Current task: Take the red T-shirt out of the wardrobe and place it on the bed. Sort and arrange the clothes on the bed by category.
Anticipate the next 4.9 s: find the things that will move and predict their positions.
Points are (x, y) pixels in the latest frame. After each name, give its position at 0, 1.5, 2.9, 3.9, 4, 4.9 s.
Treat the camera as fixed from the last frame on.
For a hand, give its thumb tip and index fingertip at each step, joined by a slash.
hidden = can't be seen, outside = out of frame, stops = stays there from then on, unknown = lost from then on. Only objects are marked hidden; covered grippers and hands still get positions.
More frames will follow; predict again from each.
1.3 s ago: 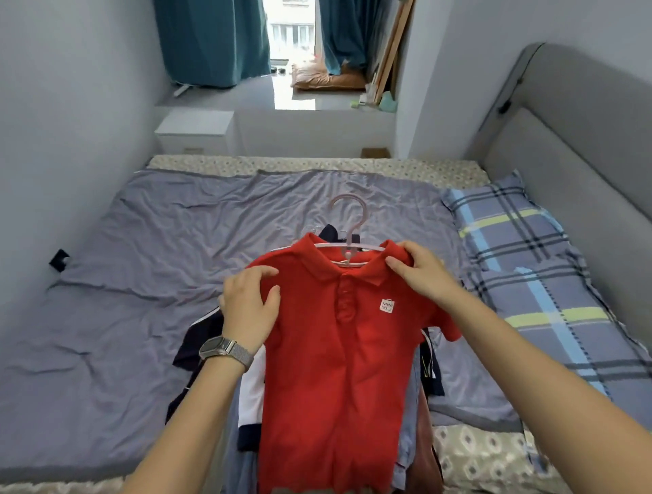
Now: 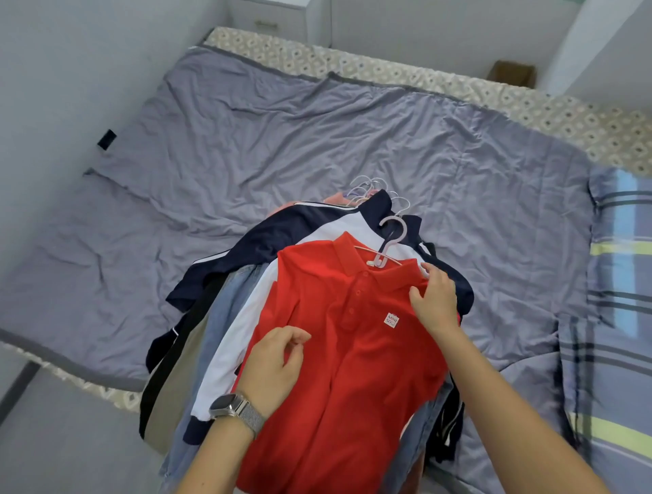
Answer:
red polo T-shirt on hanger: (341, 362) hidden hidden outside outside (551, 403)
white and navy track jacket on hanger: (239, 336) (239, 336) (239, 336) (239, 336) (239, 336) (341, 329)
left hand: (296, 347)/(311, 339) outside outside (550, 381)/(549, 366) (542, 379)/(543, 364) (321, 318)/(329, 306)

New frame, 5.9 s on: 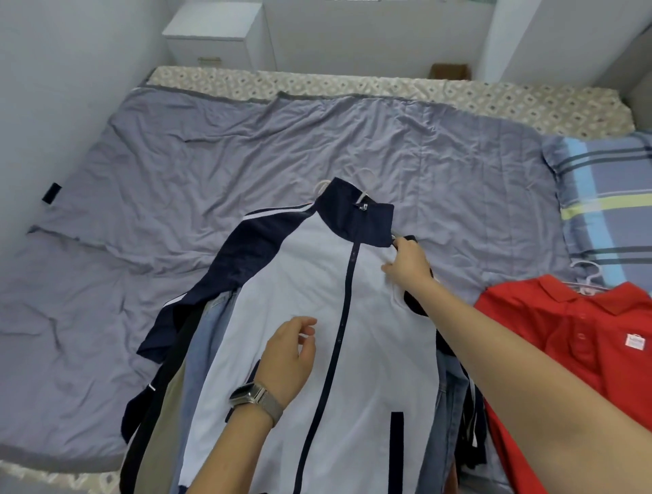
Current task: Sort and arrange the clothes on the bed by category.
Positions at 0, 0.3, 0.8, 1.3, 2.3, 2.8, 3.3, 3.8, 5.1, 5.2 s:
white and navy track jacket on hanger: (336, 351) (336, 360) (334, 357) (344, 372) outside outside outside (576, 392) (595, 381) (595, 381)
blue denim jacket on hanger: (206, 341) (206, 341) (206, 341) (206, 341) (206, 341) (206, 341) (206, 341) (206, 341) (318, 363) (321, 364)
left hand: (309, 335)/(316, 320) (293, 275)/(287, 242) (308, 253)/(303, 257) (306, 256)/(303, 256) unknown
right hand: (384, 265)/(388, 241) (397, 286)/(377, 263) (380, 285)/(388, 247) (457, 291)/(497, 317) unknown

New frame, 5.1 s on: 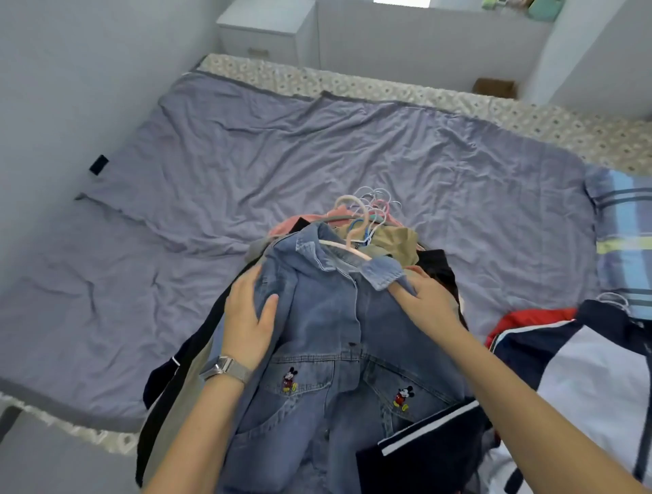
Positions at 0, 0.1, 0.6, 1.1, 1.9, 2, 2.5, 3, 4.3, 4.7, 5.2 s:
blue denim jacket on hanger: (341, 362) (345, 362) (350, 407) outside outside outside outside outside (550, 441) (623, 442) (623, 442)
olive zip hooded jacket on hanger: (178, 418) (178, 418) (178, 418) (178, 418) (178, 418) (178, 418) (178, 418) (178, 418) (178, 418) (178, 418) (333, 363)
left hand: (276, 291)/(262, 267) (287, 284)/(273, 245) (331, 328)/(334, 330) unknown
right hand: (390, 281)/(409, 308) (412, 296)/(449, 318) (467, 382)/(491, 403) outside unknown

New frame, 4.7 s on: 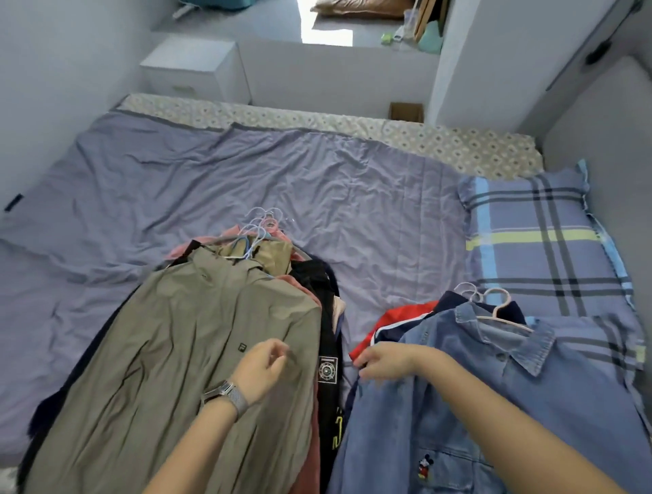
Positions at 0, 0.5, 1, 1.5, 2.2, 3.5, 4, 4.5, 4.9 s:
olive zip hooded jacket on hanger: (194, 367) (234, 376) (222, 385) (233, 420) outside outside outside outside outside
left hand: (285, 359)/(289, 353) (170, 332)/(178, 327) (141, 296)/(139, 270) (144, 345)/(164, 338) unknown
right hand: (362, 372)/(354, 373) (262, 303)/(277, 282) (220, 313)/(247, 328) (266, 377)/(265, 335) unknown

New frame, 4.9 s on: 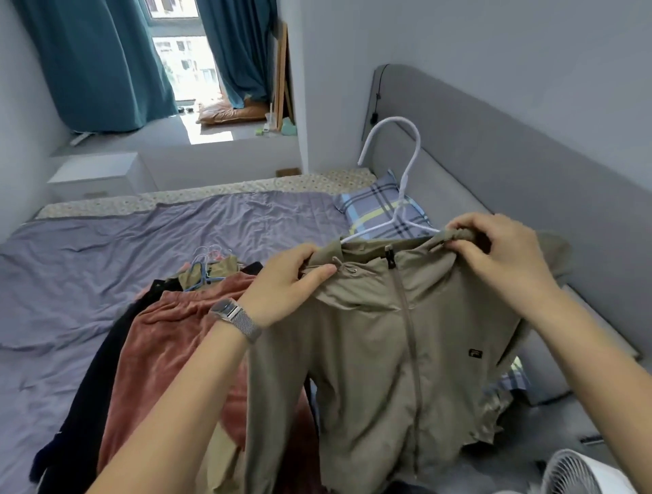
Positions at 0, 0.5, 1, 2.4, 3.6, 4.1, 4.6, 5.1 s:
olive zip hooded jacket on hanger: (402, 356) (399, 331) (390, 332) (378, 297) stops
rust fleece pants on blue hanger: (173, 362) (173, 362) (173, 362) (217, 351) (229, 359) (165, 470) outside outside
left hand: (336, 267)/(325, 274) (358, 211)/(352, 217) (315, 245)/(314, 243) (159, 311)/(164, 302) (189, 293)/(173, 319) outside unknown
right hand: (450, 243)/(445, 235) (438, 204)/(435, 194) (394, 226)/(392, 224) (239, 287)/(240, 267) (278, 289)/(276, 286) (182, 358)/(170, 350) outside outside

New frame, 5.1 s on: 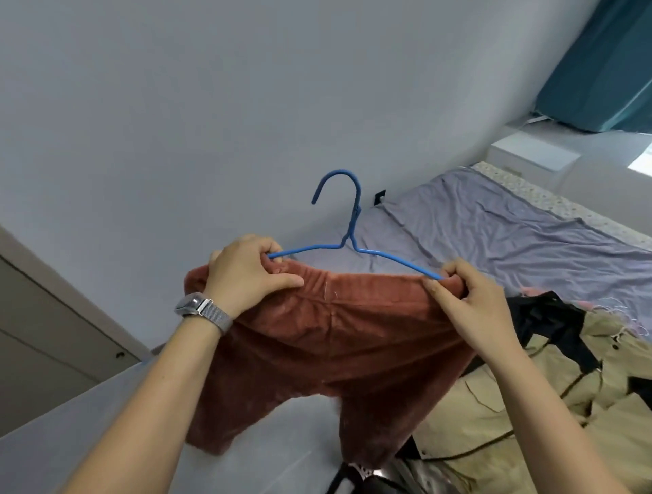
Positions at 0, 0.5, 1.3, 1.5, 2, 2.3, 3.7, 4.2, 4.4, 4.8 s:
rust fleece pants on blue hanger: (331, 351) (346, 255) (387, 251) (386, 265) (391, 271) stops
left hand: (305, 277)/(276, 271) (328, 178)/(314, 170) (398, 189)/(398, 182) (400, 201)/(402, 200) (419, 213)/(426, 205) (439, 220)/(447, 215) (597, 318)/(602, 302) (638, 341)/(633, 321) (626, 340)/(622, 321) (615, 334)/(611, 317)
right hand: (425, 281)/(443, 288) (412, 196)/(423, 199) (443, 213)/(460, 210) (436, 238)/(448, 238) (439, 249)/(445, 250) (450, 248)/(455, 249) outside outside outside (648, 382)/outside

